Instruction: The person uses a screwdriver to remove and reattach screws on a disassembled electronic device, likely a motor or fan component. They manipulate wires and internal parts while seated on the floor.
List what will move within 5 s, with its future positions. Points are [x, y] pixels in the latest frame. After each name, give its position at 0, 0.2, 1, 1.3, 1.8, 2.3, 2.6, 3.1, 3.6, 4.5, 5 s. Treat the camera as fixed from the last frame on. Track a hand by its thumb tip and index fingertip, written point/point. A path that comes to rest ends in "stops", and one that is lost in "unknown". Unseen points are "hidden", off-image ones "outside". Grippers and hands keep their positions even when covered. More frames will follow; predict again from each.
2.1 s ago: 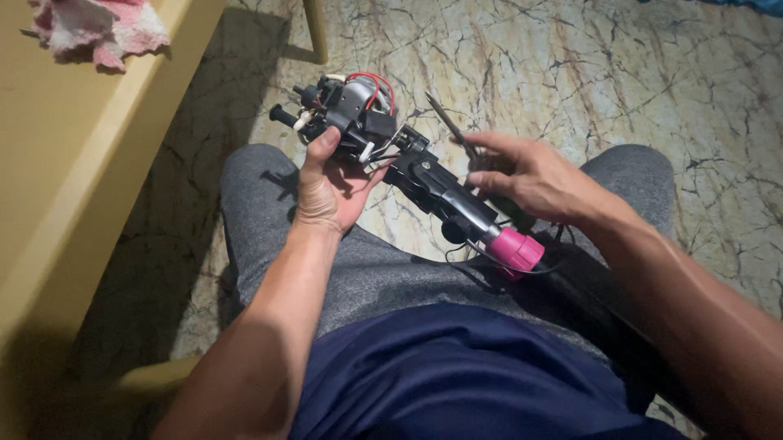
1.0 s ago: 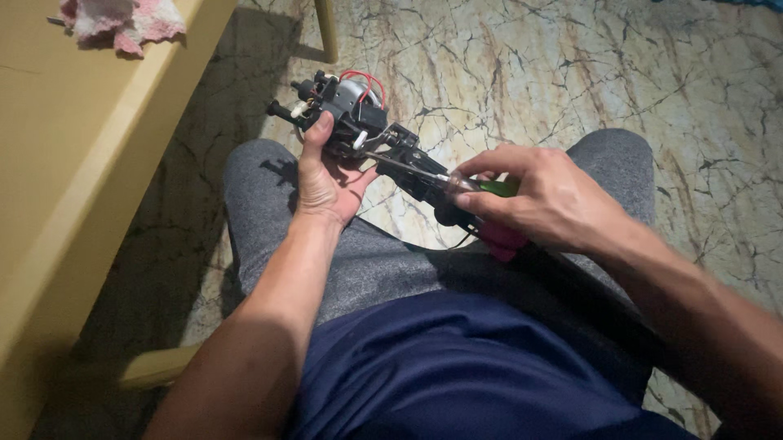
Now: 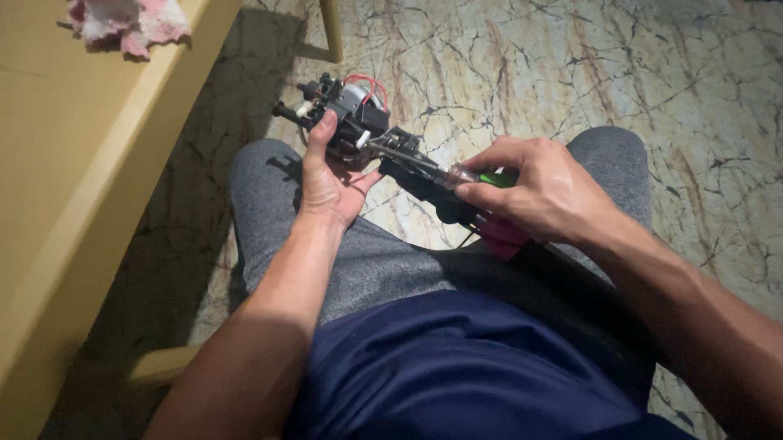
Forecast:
left hand: [325, 120]/[356, 112] [315, 116]/[353, 111] [311, 120]/[353, 114] [310, 121]/[351, 114] [318, 118]/[357, 114] [312, 118]/[354, 114] [312, 118]/[355, 116] [320, 121]/[353, 117] [356, 136]/[355, 118] stops

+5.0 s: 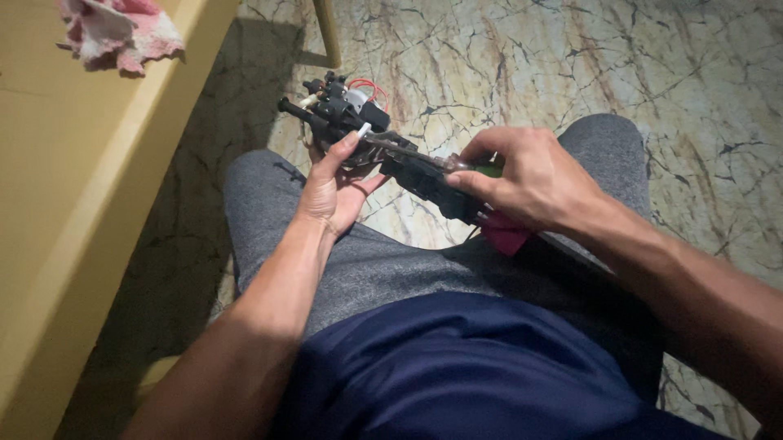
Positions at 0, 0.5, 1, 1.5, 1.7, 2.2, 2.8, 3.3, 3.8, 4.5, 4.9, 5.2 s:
green-handled screwdriver: [449, 164] [451, 162] [448, 165] [446, 164] [442, 166] [454, 157] [454, 160] [449, 170] [463, 154] [448, 173] [440, 174] [439, 171]
fan motor on black pole with pink collar: [423, 178] [424, 177] [423, 180] [425, 179] [422, 180] [429, 176] [427, 178] [420, 197] [418, 200] [414, 211] stops
left hand: [351, 142]/[357, 127] [349, 137]/[361, 129] [344, 133]/[361, 126] [333, 131]/[353, 124] [323, 126]/[354, 117] [344, 138]/[340, 114] [349, 130]/[326, 111] [357, 138]/[317, 101] [336, 148]/[319, 104] [308, 149]/[307, 98] [330, 104]/[311, 101] [347, 92]/[331, 107]
right hand: [452, 182]/[470, 168] [458, 180]/[459, 161] [457, 185]/[458, 162] [457, 176]/[455, 165] [452, 180]/[455, 164] [468, 171]/[463, 161] [465, 176]/[457, 154] [457, 183]/[455, 173] [475, 168]/[465, 166] [457, 189]/[451, 177] [453, 191]/[448, 177] [445, 186]/[441, 170]

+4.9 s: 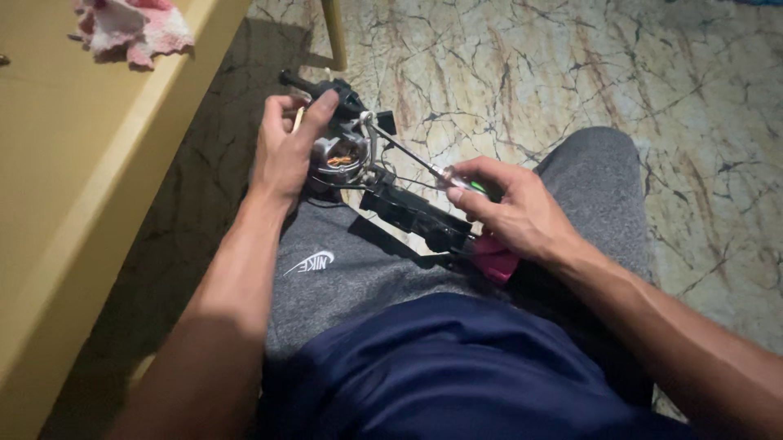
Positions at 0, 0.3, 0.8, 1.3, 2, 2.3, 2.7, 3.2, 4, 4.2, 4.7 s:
left hand: [333, 106]/[315, 102] [350, 95]/[334, 108] [350, 95]/[347, 112] [348, 98]/[347, 112] [349, 98]/[346, 114] [356, 103]/[345, 117] [358, 107]/[349, 123] [356, 108]/[348, 126] [361, 105]/[342, 128] [361, 106]/[341, 129] [359, 106]/[345, 123]
right hand: [454, 194]/[449, 180] [447, 189]/[443, 173] [455, 189]/[448, 176] [454, 186]/[445, 178] [456, 185]/[445, 183] [456, 191]/[447, 188] [455, 177]/[449, 195] [455, 177]/[448, 191] [446, 188]/[453, 174] [446, 189]/[452, 166] [455, 185]/[448, 183]

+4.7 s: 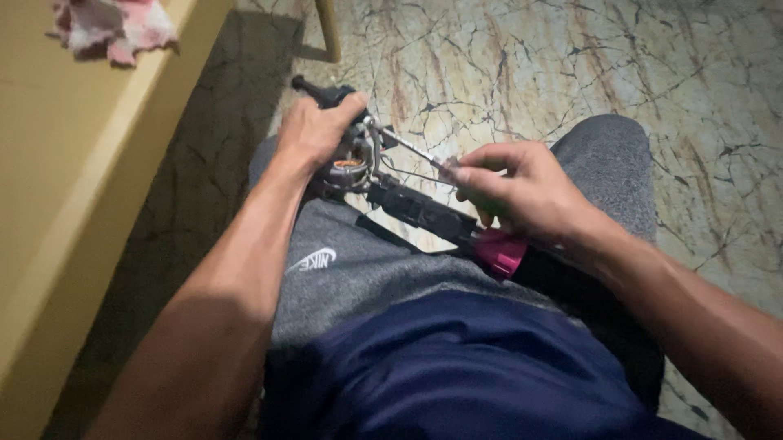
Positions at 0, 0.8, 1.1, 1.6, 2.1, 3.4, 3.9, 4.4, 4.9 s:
green-handled screwdriver: [445, 169] [455, 163] [455, 170] [451, 170] [448, 172] [459, 172] [472, 160] [457, 168] [455, 172]
left hand: [363, 101]/[349, 119] [362, 102]/[344, 120] [367, 105]/[344, 120] [362, 104]/[347, 119] [360, 104]/[350, 119] [334, 85]/[354, 121] [331, 90]/[349, 112] [324, 92]/[331, 96] [333, 88]/[336, 92]
right hand: [463, 182]/[455, 180] [473, 179]/[480, 170] [459, 181]/[464, 165] [463, 168]/[463, 186] [461, 182]/[458, 179] [474, 174]/[467, 190] [482, 161]/[480, 175] [459, 195]/[458, 184] [458, 198]/[456, 190]

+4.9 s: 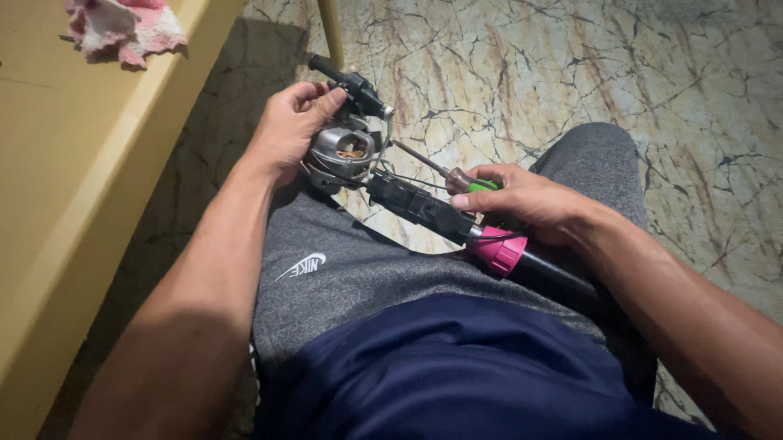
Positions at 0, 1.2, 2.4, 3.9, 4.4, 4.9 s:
left hand: [336, 93]/[339, 97] [366, 81]/[341, 69] [346, 78]/[337, 26] [347, 75]/[337, 62] [351, 107]/[314, 71] [353, 131]/[308, 84]

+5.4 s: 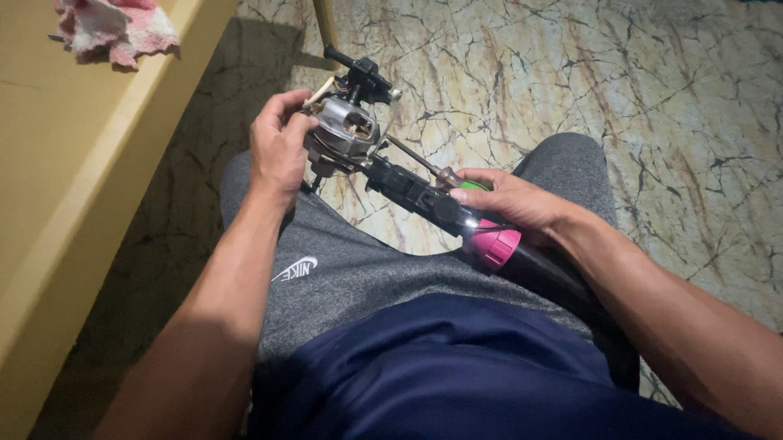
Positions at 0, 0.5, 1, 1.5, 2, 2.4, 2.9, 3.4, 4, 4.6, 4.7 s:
green-handled screwdriver: [443, 176] [445, 173] [457, 167] [455, 168] [458, 166] [491, 139] [370, 154] [344, 156] [365, 113] [361, 126] [371, 108]
left hand: [311, 118]/[312, 96] [308, 100]/[329, 102] [313, 94]/[334, 83] [302, 100]/[329, 77] [302, 97]/[322, 95] [298, 100]/[318, 93] [294, 100]/[310, 90] stops
right hand: [456, 195]/[443, 183] [456, 193]/[441, 187] [467, 193]/[447, 178] [464, 183]/[448, 181] [457, 183]/[456, 182] [480, 168]/[497, 172] [414, 148]/[361, 116] [383, 152]/[390, 147] [370, 138]/[390, 130] [364, 154]/[359, 132] [370, 145]/[375, 133]

